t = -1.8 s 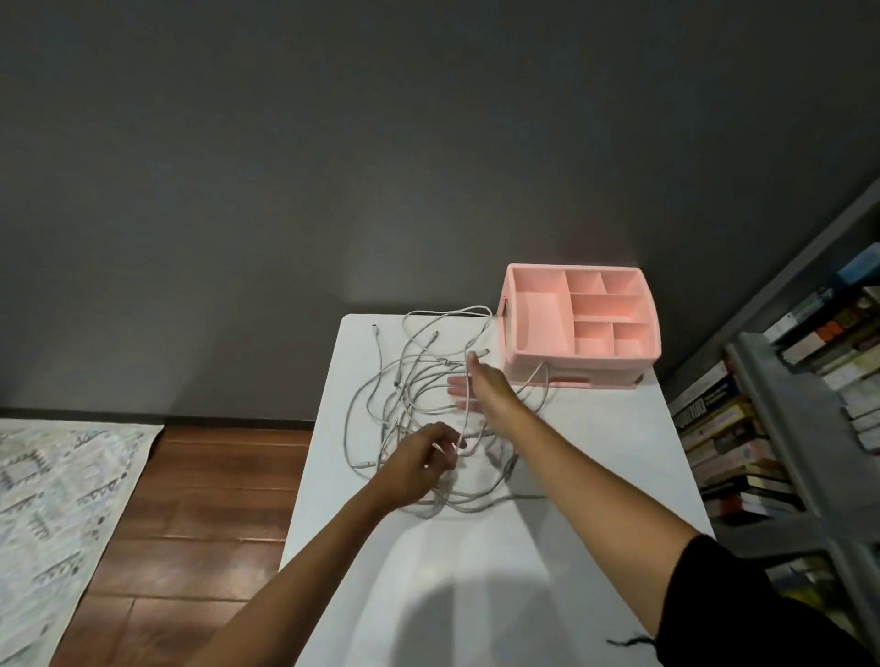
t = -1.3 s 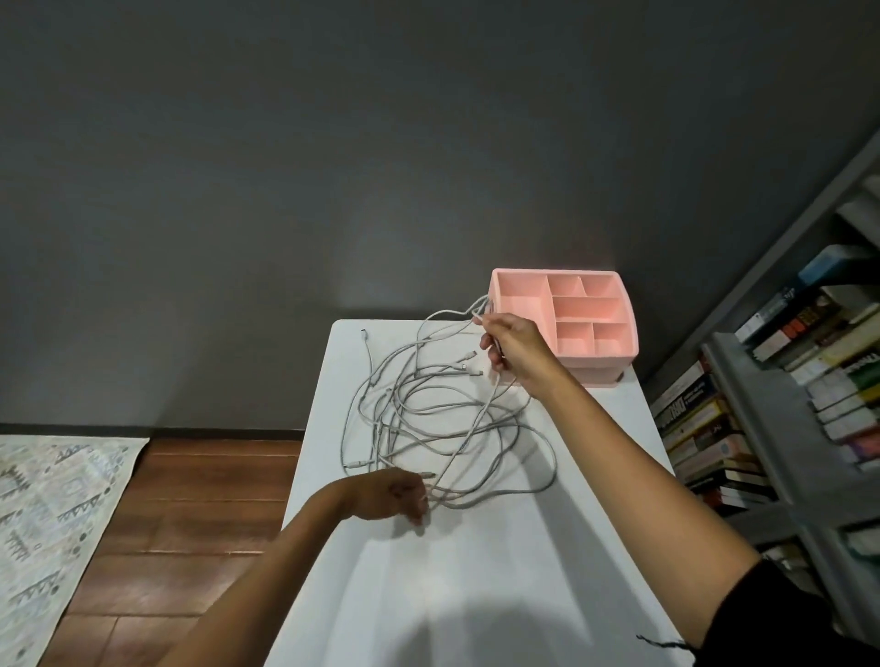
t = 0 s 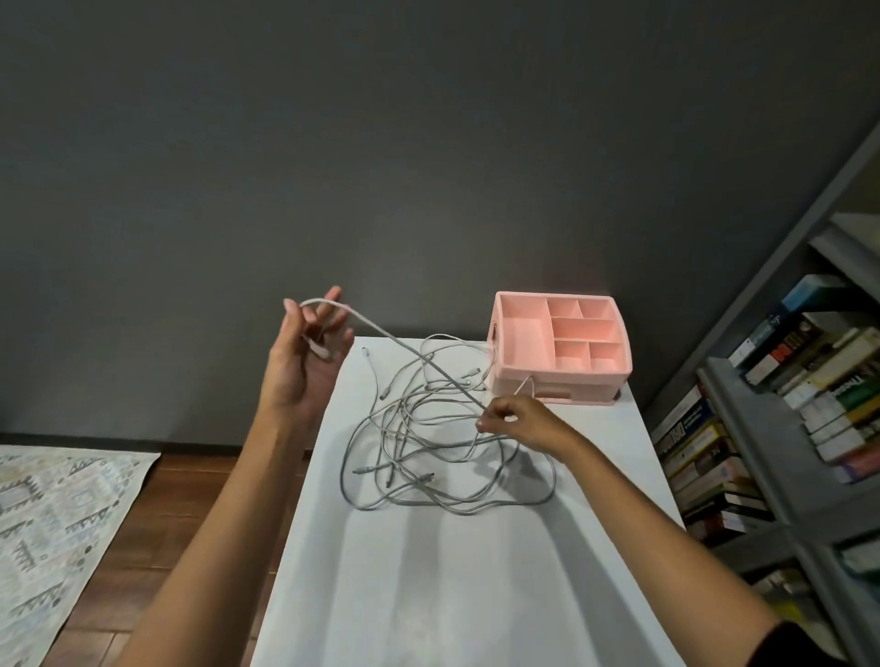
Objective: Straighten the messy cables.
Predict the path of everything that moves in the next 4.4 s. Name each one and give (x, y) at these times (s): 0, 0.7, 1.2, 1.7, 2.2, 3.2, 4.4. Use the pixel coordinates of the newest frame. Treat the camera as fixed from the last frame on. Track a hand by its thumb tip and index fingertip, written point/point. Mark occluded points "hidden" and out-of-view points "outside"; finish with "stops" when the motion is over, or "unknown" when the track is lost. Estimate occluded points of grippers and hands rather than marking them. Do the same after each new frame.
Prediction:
light grey USB cable: (433, 364) (457, 311) (440, 331) (426, 325) (404, 296) (497, 323) (556, 636)
left hand: (296, 301)/(314, 325) (448, 384)/(456, 389) (449, 351)/(456, 354) (432, 325)/(439, 332) (400, 282)/(415, 288) (467, 369)/(452, 365) (453, 501)/(452, 511)
right hand: (478, 426)/(479, 429) (452, 306)/(449, 312) (470, 362)/(456, 363) (452, 412)/(456, 410) (506, 399)/(488, 406) (491, 351)/(492, 369) (471, 490)/(485, 530)

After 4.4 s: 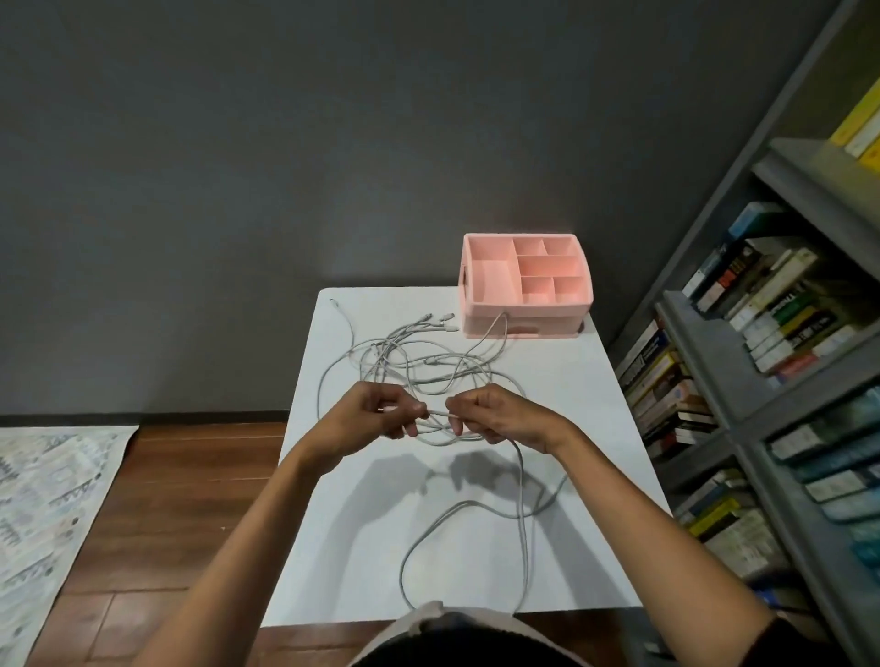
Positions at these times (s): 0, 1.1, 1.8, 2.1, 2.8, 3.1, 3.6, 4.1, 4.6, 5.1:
light grey USB cable: (521, 509) (554, 488) (514, 488) (525, 480) (475, 452) (476, 460) (473, 466) (479, 455) (458, 490) (495, 452)
left hand: (426, 407)/(426, 418) (308, 404)/(316, 413) (287, 425)/(294, 436) (277, 429)/(283, 440) (448, 437)/(443, 452) (422, 439)/(412, 445) (384, 454)/(383, 452) (360, 451)/(364, 449) (406, 451)/(421, 431) (460, 451)/(454, 465)
right hand: (443, 399)/(457, 431) (466, 441)/(480, 466) (516, 476)/(515, 492) (531, 474)/(533, 494) (459, 446)/(461, 466) (479, 457)/(485, 479) (540, 468)/(554, 478) (585, 452)/(599, 463) (524, 463)/(538, 477) (522, 452)/(534, 463)

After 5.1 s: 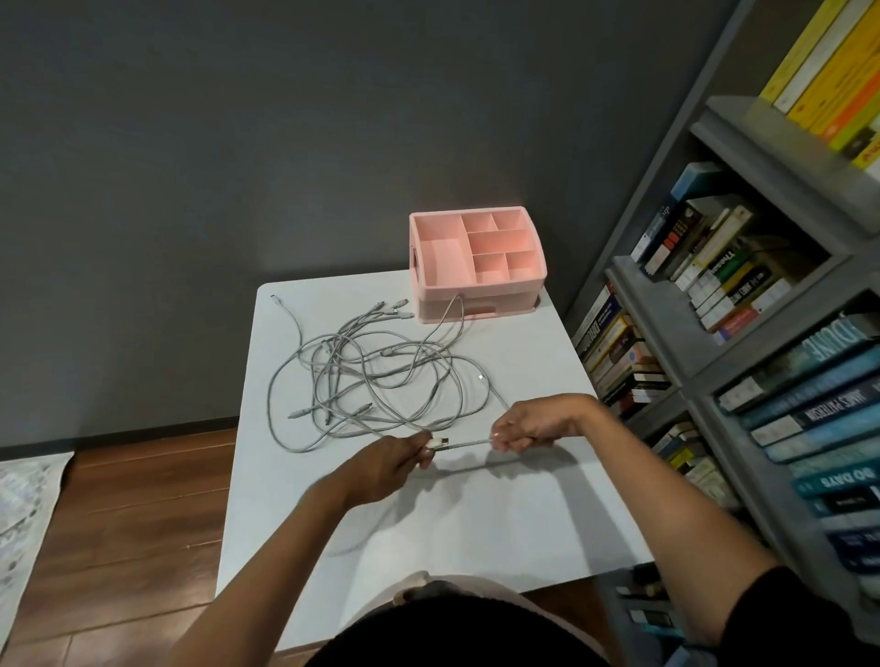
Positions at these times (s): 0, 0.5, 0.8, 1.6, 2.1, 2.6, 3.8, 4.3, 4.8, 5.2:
light grey USB cable: (461, 444) (469, 422) (462, 413) (536, 442) (469, 482) (444, 489) (408, 510) (424, 496) (444, 479) (459, 473)
light grey USB cable: hidden hidden hidden hidden hidden hidden (380, 399) (387, 372) (402, 392) (408, 413)
left hand: (424, 448)/(419, 463) (386, 439)/(386, 443) (368, 423)/(365, 433) (486, 452)/(490, 446) (353, 416)/(353, 410) (297, 452)/(297, 455) (289, 436)/(306, 452) (287, 417)/(305, 436) (301, 389)/(318, 407) (314, 378)/(338, 379)
right hand: (489, 440)/(501, 451) (567, 403)/(577, 420) (606, 387)/(610, 408) (600, 411)/(597, 406) (574, 421)/(606, 436) (564, 426)/(571, 433) (347, 426)/(335, 421) (350, 336)/(352, 340) (385, 331)/(369, 333) (366, 359)/(370, 381)

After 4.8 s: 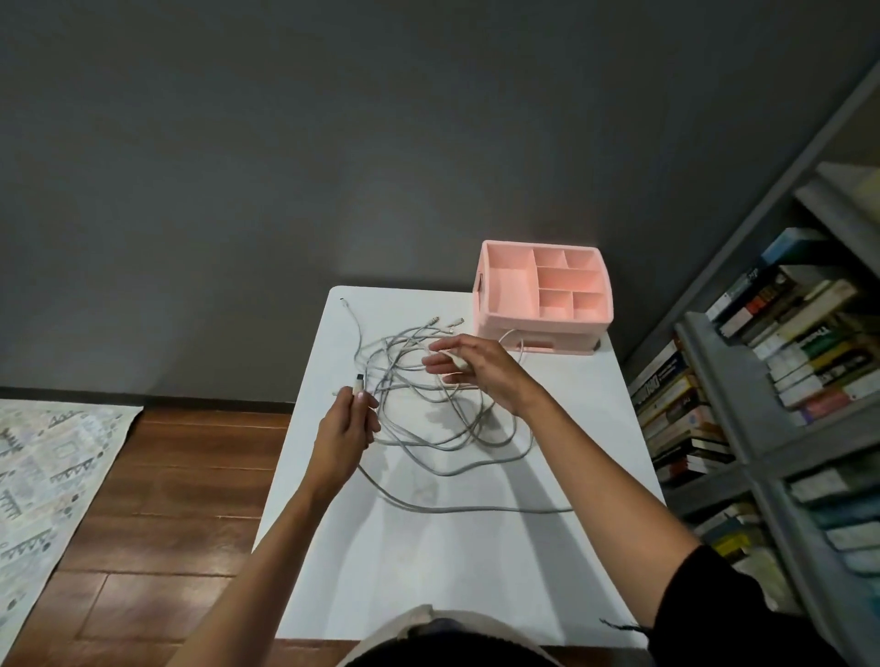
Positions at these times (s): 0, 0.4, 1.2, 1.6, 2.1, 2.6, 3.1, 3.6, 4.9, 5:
light grey USB cable: (481, 507) (498, 505) (509, 506) (498, 486) (476, 497) (448, 497) (488, 495) (505, 503) stops
light grey USB cable: (454, 413) (458, 435) (454, 458) (451, 460) (470, 476) (497, 495) (488, 483) (494, 466) stops
left hand: (361, 392)/(373, 411) (375, 384)/(396, 388) (395, 372)/(424, 387) (345, 365)/(353, 376) (306, 390)/(322, 398) (277, 395)/(297, 402) (435, 405)/(421, 413) (449, 460)/(435, 477) (382, 448)/(378, 444) (404, 438)/(403, 432)
right hand: (448, 351)/(432, 350) (427, 374)/(427, 396) (410, 403)/(419, 434) (398, 421)/(417, 441) (470, 476)/(491, 489) (530, 508)/(550, 517) (485, 479)/(503, 492) (499, 466)/(519, 484) (578, 469)/(600, 487) (571, 465)/(594, 482)

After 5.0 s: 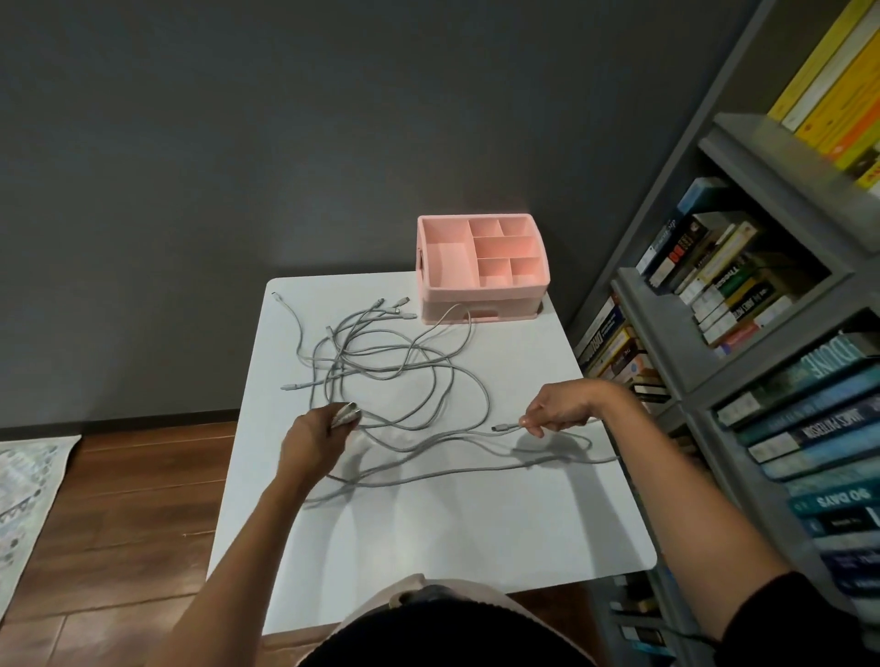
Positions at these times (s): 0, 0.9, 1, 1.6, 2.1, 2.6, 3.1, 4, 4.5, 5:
light grey USB cable: (461, 470) (485, 462) (478, 460) (474, 462) (495, 464) (512, 458) (480, 454) (431, 483) (403, 483) (388, 474)
light grey USB cable: (447, 435) (453, 390) (453, 388) (455, 391) (489, 401) (513, 422) (479, 448) (430, 471) (398, 463) (383, 455)
light grey USB cable: hidden hidden hidden hidden hidden hidden hidden (441, 363) (383, 353) (359, 355)
left hand: (355, 419)/(354, 414) (401, 396)/(398, 408) (384, 393)/(379, 405) (355, 398)/(349, 417) (387, 410)/(379, 437) (446, 414)/(430, 435) (377, 396)/(381, 415) (316, 411)/(292, 439) (274, 393)/(276, 424) (263, 393)/(276, 406)
right hand: (519, 421)/(540, 434) (501, 379)/(522, 395) (516, 374)/(537, 390) (575, 375)/(574, 394) (643, 397)/(633, 413) (562, 387)/(554, 386) (520, 426)/(526, 440) (498, 405)/(486, 405) (356, 358)/(353, 365) (305, 364)/(303, 366)

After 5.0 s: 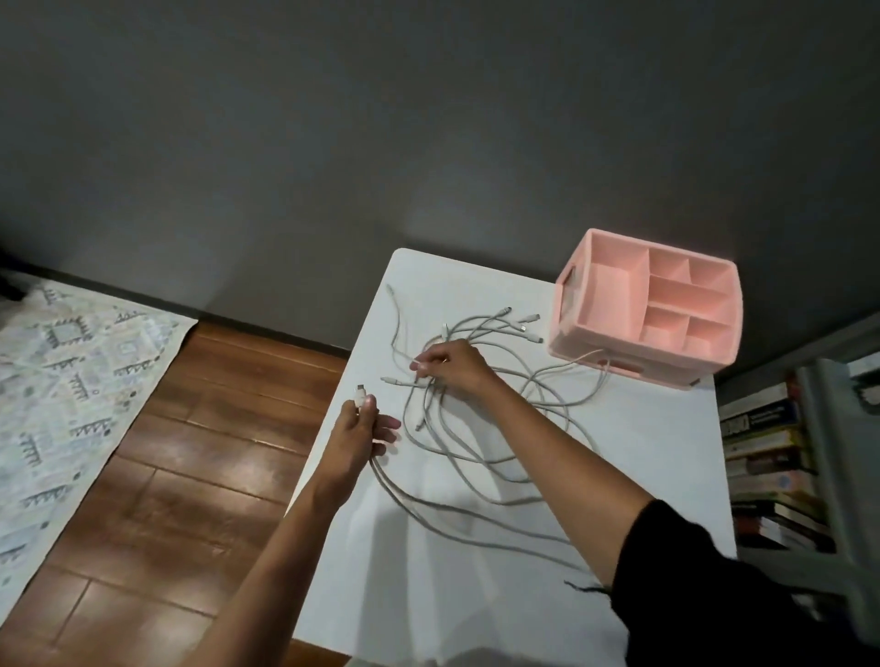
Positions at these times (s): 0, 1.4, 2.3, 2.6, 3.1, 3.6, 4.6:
light grey USB cable: (474, 542) (552, 579) (555, 544) (547, 557) (513, 547) (498, 542) (567, 612)
light grey USB cable: (474, 516) (527, 575) (539, 532) (536, 550) (507, 536) (499, 533) (572, 592)
light grey USB cable: (474, 378) (527, 511) (535, 505) (538, 512) (552, 528) (557, 543) (547, 522)
left hand: (368, 395)/(377, 415) (466, 412)/(485, 409) (401, 378)/(417, 395) (396, 385)/(411, 407) (359, 404)/(371, 413) (329, 403)/(348, 417) (516, 521)/(498, 542)
right hand: (416, 369)/(413, 370) (474, 429)/(467, 432) (465, 445)/(458, 479) (459, 472)/(495, 503) (545, 526)/(576, 555) (595, 543)/(609, 569) (551, 513)/(565, 541)

